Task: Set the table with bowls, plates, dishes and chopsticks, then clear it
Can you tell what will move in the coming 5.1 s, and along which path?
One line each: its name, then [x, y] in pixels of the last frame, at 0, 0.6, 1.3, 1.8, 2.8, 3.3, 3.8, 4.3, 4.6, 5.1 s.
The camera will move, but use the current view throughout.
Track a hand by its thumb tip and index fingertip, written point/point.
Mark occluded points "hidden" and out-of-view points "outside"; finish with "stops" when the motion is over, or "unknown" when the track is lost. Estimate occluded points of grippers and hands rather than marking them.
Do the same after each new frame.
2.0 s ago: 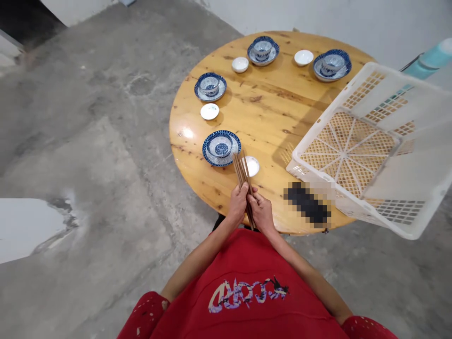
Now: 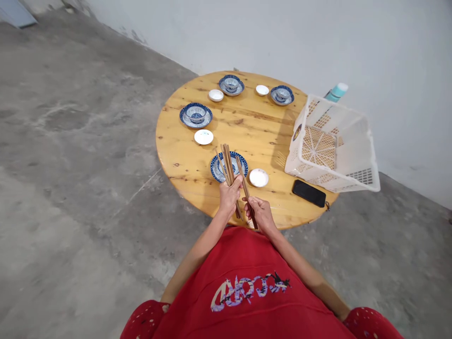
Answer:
bunch of wooden chopsticks: [231, 180] [242, 179] [248, 182] [248, 182] [225, 184] [214, 193] [213, 194] [210, 197] stops
pair of wooden chopsticks: [246, 190] [252, 192] [256, 194] [255, 195] [263, 178] [259, 176] stops
left hand: [244, 176]/[241, 183] [252, 178]/[248, 185] [258, 181]/[255, 186] [257, 182]/[255, 188] [235, 183]/[235, 184] [224, 190]/[224, 189] [221, 191]/[221, 192] stops
right hand: [249, 197]/[243, 201] [252, 202]/[252, 203] [255, 202]/[254, 207] [254, 201]/[254, 206] [261, 182]/[263, 184] [257, 178]/[260, 178] [260, 176]/[264, 177] [258, 176]/[260, 177] [257, 178]/[258, 178] [258, 181]/[258, 181]

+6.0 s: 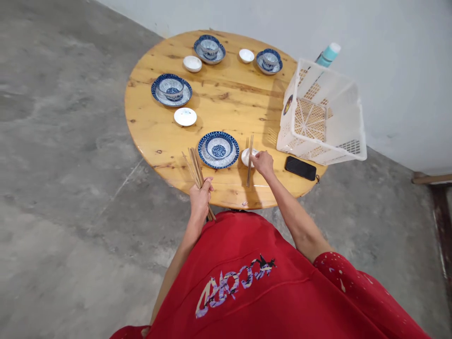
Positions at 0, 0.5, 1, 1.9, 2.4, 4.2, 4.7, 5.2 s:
bunch of wooden chopsticks: [201, 186] [206, 186] [196, 199] [189, 197] [183, 195] [197, 200] [169, 195] [99, 195]
pair of wooden chopsticks: hidden hidden hidden [206, 191] [203, 199] [210, 193] [188, 190] [135, 195]
left hand: [212, 179]/[212, 180] [206, 174]/[211, 175] [199, 189]/[203, 189] [194, 184]/[198, 183] [191, 181]/[195, 179] [209, 187]/[208, 189] [181, 184]/[182, 183] [110, 182]/[119, 178]
right hand: [252, 156]/[254, 160] [216, 192]/[219, 198] [202, 212]/[208, 215] [217, 214]/[225, 218] [214, 220]/[223, 223] [220, 204]/[220, 203] [196, 204]/[197, 204] [135, 207]/[142, 209]

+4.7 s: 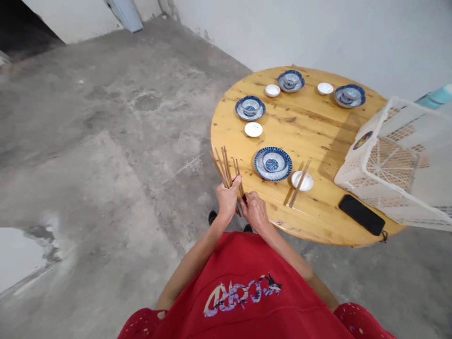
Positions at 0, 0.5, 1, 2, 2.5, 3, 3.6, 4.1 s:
bunch of wooden chopsticks: [228, 183] [187, 165] [182, 157] [218, 117] [220, 99] [216, 85] stops
pair of wooden chopsticks: [240, 186] [204, 175] [196, 165] [228, 134] [251, 127] stops
left hand: [241, 177]/[240, 178] [198, 159]/[201, 159] [190, 151]/[195, 152] [227, 115]/[229, 119] [227, 99]/[228, 105] [222, 85]/[223, 93] [221, 80]/[222, 88] [221, 81]/[223, 88]
right hand: [242, 199]/[242, 200] [201, 182]/[203, 186] [193, 174]/[195, 178] [223, 137]/[222, 142] [248, 127]/[244, 130] [248, 127]/[247, 130] stops

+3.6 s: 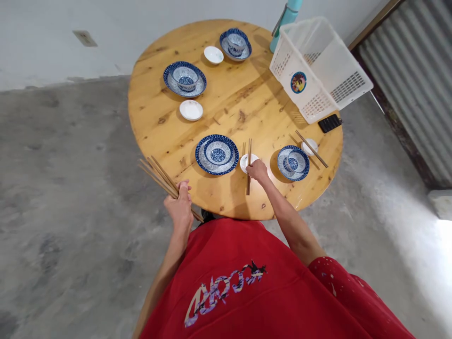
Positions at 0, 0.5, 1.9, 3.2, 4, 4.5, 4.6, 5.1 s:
bunch of wooden chopsticks: [174, 190] [177, 190] [209, 188] [211, 222] [192, 237] [96, 248] [81, 251] [69, 223]
pair of wooden chopsticks: hidden hidden hidden [232, 193] [225, 204] [129, 203] [115, 201] [98, 181]
left hand: [187, 182]/[189, 181] [188, 181]/[191, 181] [214, 179]/[224, 180] [224, 213]/[227, 206] [202, 226]/[209, 222] [111, 242]/[130, 243] [95, 244]/[116, 244] [82, 217]/[100, 224]
right hand: [249, 169]/[250, 168] [250, 169]/[250, 169] [218, 202]/[218, 205] [232, 204]/[229, 205] [214, 221]/[215, 221] [108, 229]/[122, 226] [92, 230]/[107, 226] [71, 204]/[92, 204]

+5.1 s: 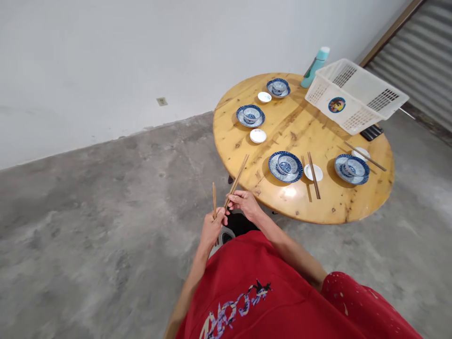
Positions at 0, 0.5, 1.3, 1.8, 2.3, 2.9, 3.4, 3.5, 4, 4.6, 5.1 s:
bunch of wooden chopsticks: [215, 214] [210, 169] [234, 151] [218, 124] [215, 120] stops
pair of wooden chopsticks: [237, 182] [231, 147] [258, 132] [256, 130] [256, 133] stops
left hand: [225, 208]/[228, 217] [219, 166]/[218, 178] [235, 149]/[235, 152] [218, 125]/[222, 128] [213, 119]/[217, 123] [215, 120]/[216, 125] stops
right hand: [228, 196]/[228, 200] [223, 153]/[222, 161] [248, 132]/[244, 139] [249, 133]/[246, 137] [251, 133]/[255, 136] [250, 134]/[256, 138] [256, 132]/[260, 137] [257, 132]/[260, 137] [255, 136]/[257, 139] stops

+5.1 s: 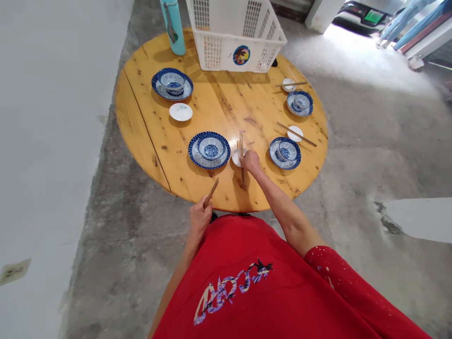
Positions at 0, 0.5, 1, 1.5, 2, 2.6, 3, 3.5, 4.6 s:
bunch of wooden chopsticks: [207, 200] [208, 198] [213, 195] [241, 184] [244, 180] [168, 178] [143, 175] [149, 140] [160, 108]
left hand: [210, 201]/[214, 203] [210, 200]/[214, 200] [223, 198]/[224, 208] [242, 198]/[243, 203] [235, 210]/[237, 215] [156, 213]/[167, 218] [124, 210]/[139, 217] [128, 167]/[136, 179] [132, 124]/[133, 133]
right hand: [244, 159]/[245, 158] [243, 157]/[247, 158] [219, 193]/[216, 188] [239, 184]/[236, 190] [248, 168]/[243, 173] [166, 164]/[168, 171] [139, 161]/[143, 170] [150, 127]/[151, 135] [148, 107]/[150, 113]

